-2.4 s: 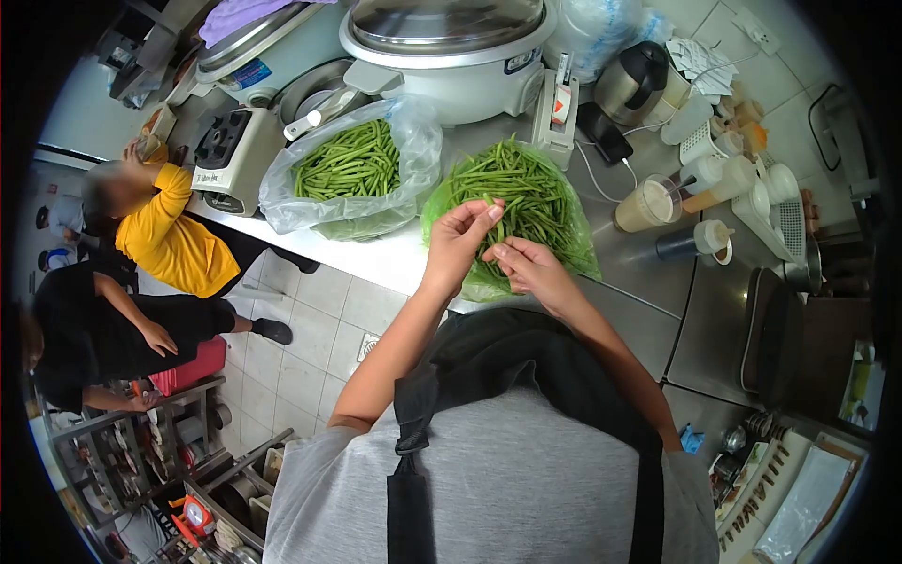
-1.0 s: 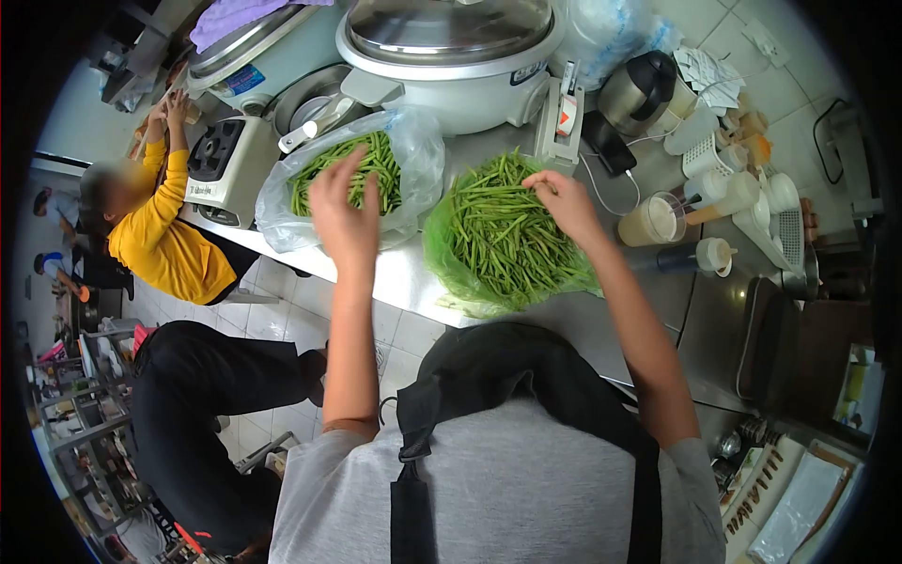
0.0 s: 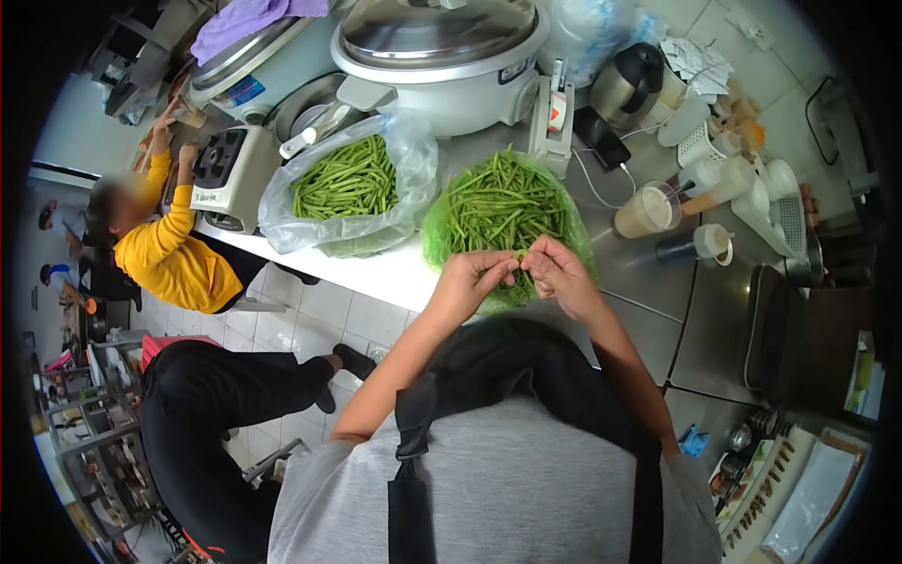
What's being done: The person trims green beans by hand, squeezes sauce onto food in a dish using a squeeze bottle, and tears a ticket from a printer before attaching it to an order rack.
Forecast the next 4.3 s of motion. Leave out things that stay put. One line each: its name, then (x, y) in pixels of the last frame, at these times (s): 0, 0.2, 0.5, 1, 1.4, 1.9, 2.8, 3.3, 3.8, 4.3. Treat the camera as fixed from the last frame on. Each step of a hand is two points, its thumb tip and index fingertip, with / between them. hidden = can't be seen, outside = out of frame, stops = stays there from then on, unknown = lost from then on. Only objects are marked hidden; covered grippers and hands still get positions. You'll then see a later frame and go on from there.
green bean: (517, 259) (519, 270) (504, 253) (505, 245) hidden hidden hidden hidden hidden hidden
green bean: hidden hidden hidden hidden hidden (514, 203) (538, 226) (535, 225) (510, 226) (520, 238)
left hand: (508, 265)/(515, 259) (517, 275)/(522, 269) (506, 238)/(515, 232) (492, 231)/(496, 226) (451, 224)/(445, 223) (463, 204)/(460, 178) (532, 219)/(542, 220) (534, 232)/(540, 230) (486, 196)/(500, 195) (506, 214)/(520, 210)
right hand: (533, 255)/(529, 266) (531, 253)/(529, 266) (557, 249)/(548, 260) (522, 253)/(512, 267) (547, 226)/(544, 239) (533, 208)/(537, 200) (555, 218)/(549, 229) (546, 221)/(543, 223) (568, 239)/(563, 238) (527, 241)/(514, 246)

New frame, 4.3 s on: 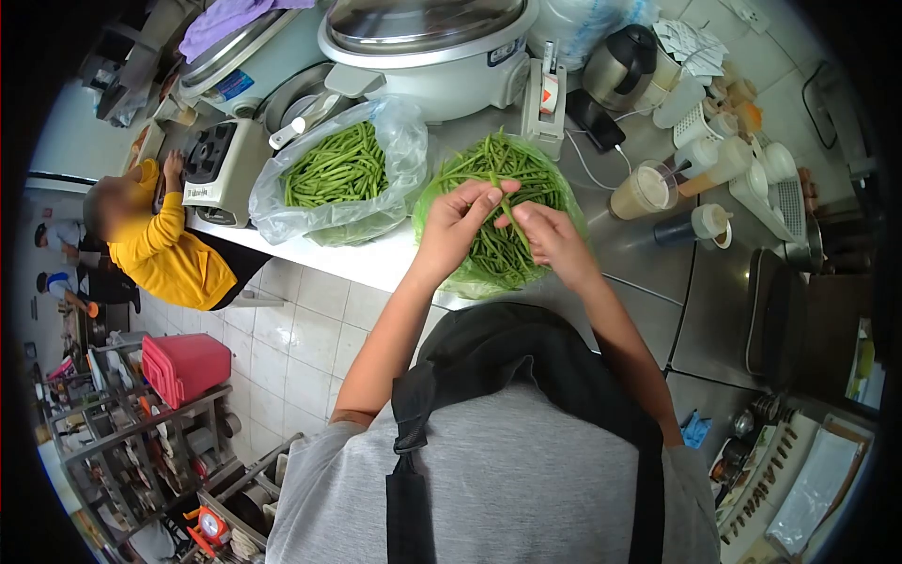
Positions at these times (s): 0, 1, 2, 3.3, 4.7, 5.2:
left hand: (497, 193)/(511, 190) (322, 161)/(316, 147) (490, 207)/(486, 198) (510, 239)/(511, 237) (345, 152)/(330, 141) (511, 219)/(526, 200)
right hand: (519, 221)/(506, 227) (558, 219)/(555, 221) (551, 219)/(538, 220) (550, 223)/(534, 240) (525, 211)/(530, 223) (526, 219)/(528, 228)

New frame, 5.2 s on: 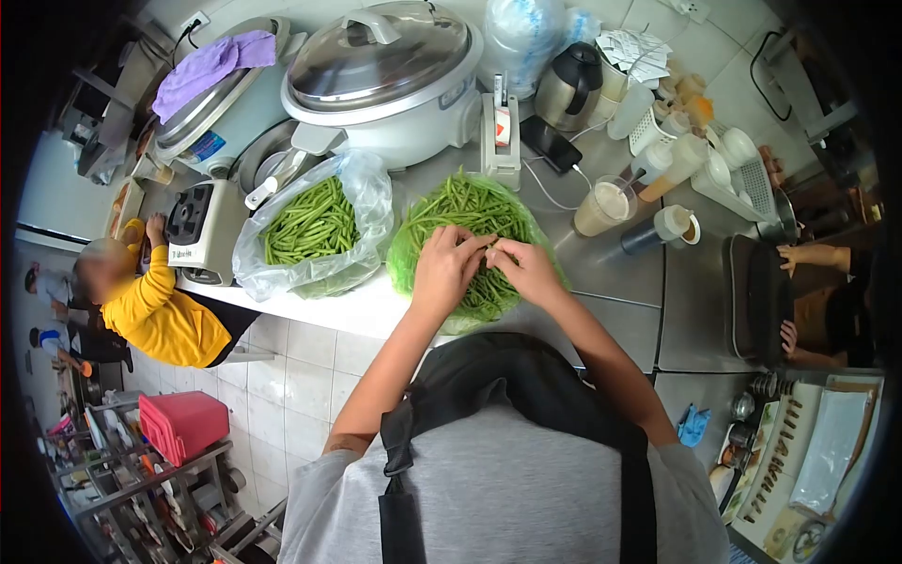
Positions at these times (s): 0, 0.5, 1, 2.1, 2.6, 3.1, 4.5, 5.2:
green bean: hidden hidden hidden hidden (464, 257) (446, 275) hidden hidden
left hand: (476, 255)/(488, 236) (487, 260)/(487, 250) (472, 249)/(469, 253) (466, 250)/(468, 233) (457, 271)/(458, 258) (434, 269)/(439, 258) (272, 226)/(265, 226) (467, 253)/(469, 242)
right hand: (491, 253)/(494, 261) (506, 231)/(503, 241) (504, 251)/(496, 265) (496, 242)/(505, 251) (469, 238)/(469, 253) (457, 273)/(452, 283) (533, 264)/(536, 263) (515, 232)/(511, 222)

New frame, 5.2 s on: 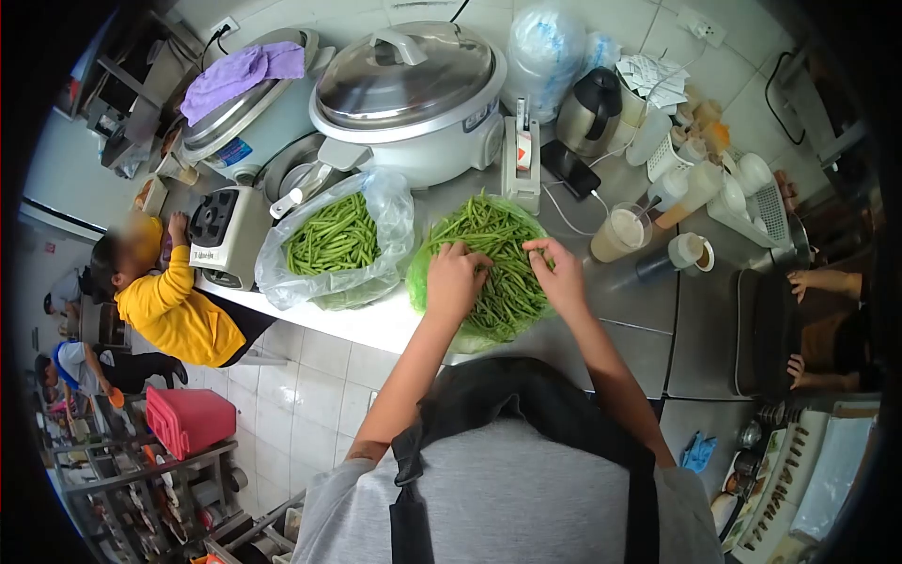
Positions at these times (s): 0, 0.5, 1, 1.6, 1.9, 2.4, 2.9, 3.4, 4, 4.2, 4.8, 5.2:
green bean: hidden hidden hidden (498, 283) (501, 290) (499, 293) (482, 292) (496, 321) (483, 280) (352, 221) hidden hidden
left hand: (484, 275)/(487, 264) (472, 271)/(476, 252) (475, 279)/(473, 269) (475, 276)/(484, 258) (495, 307)/(497, 293) (484, 300)/(488, 285) (472, 279)/(479, 273) (487, 323)/(498, 301) (471, 278)/(483, 266) (358, 236)/(357, 221) (499, 292)/(511, 274) (508, 304)/(513, 288)
right hand: (532, 256)/(529, 246) (519, 281)/(514, 254) (514, 275)/(514, 260) (504, 302)/(517, 304) (513, 287)/(516, 294) (512, 292)/(517, 306) (512, 293)/(509, 304) (500, 326)/(499, 338) (509, 290)/(497, 303) (509, 281)/(500, 294) (511, 293)/(521, 302) (518, 300)/(520, 314)

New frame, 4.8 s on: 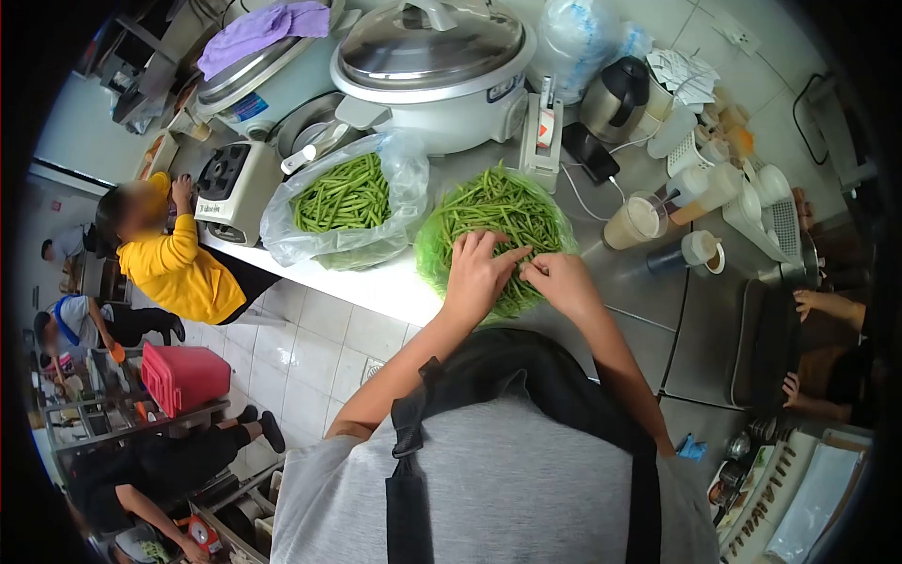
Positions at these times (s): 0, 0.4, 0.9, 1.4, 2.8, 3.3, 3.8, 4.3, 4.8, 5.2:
green bean: hidden hidden (518, 261) (522, 261) (500, 263) (497, 267) hidden hidden hidden hidden
left hand: (509, 265)/(523, 247) (518, 278)/(524, 261) (505, 270)/(514, 252) (513, 271)/(522, 256) (493, 241)/(491, 219) (490, 260)/(499, 256) (283, 183)/(284, 164) (239, 343)/(255, 316) (263, 346)/(278, 323) (257, 302)/(272, 275)
right hand: (521, 267)/(530, 278) (528, 274)/(529, 290) (531, 260)/(527, 278) (535, 260)/(527, 272) (506, 279)/(497, 284) (515, 258)/(503, 269) (533, 246)/(523, 248) (482, 229)/(485, 212) (477, 230)/(482, 218) (479, 236)/(483, 226)

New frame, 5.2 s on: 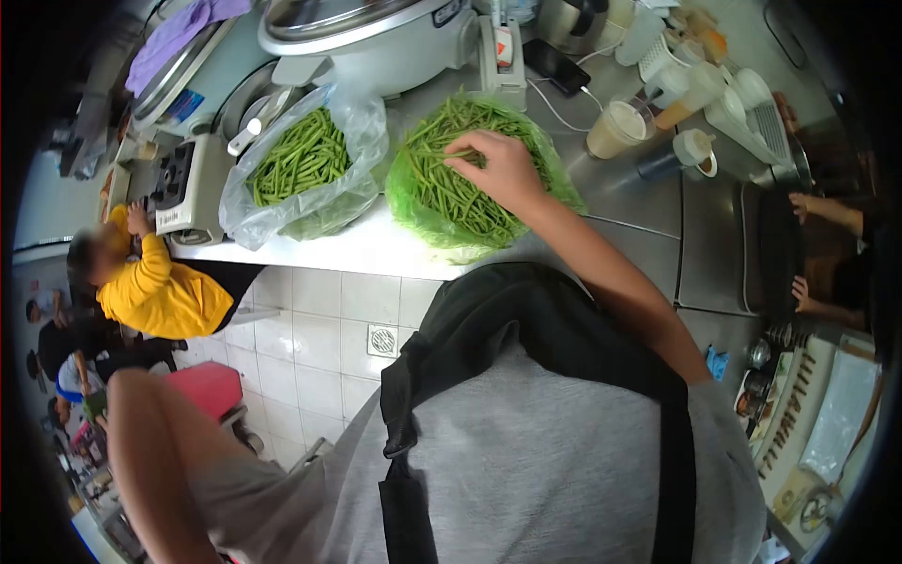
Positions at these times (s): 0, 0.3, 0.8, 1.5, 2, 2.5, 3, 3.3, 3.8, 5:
green bean: (448, 155) (483, 197) (494, 212) (480, 183) (482, 174) (403, 154) hidden hidden hidden hidden
left hand: (193, 291)/(200, 251) (457, 217)/(459, 195) (480, 214)/(483, 201) (476, 168)/(489, 176) (467, 173)/(474, 175) (431, 158)/(428, 147) (459, 168)/(468, 145) (467, 180)/(473, 163) (291, 160)/(269, 145) (492, 159)/(490, 152)
right hand: (453, 163)/(455, 151) (491, 200)/(491, 190) (511, 215)/(507, 212) (504, 205)/(487, 211) (508, 169)/(499, 184) (520, 138)/(515, 149) (482, 177)/(490, 174) (486, 176)/(494, 174) (502, 135)/(491, 123) (518, 153)/(516, 141)

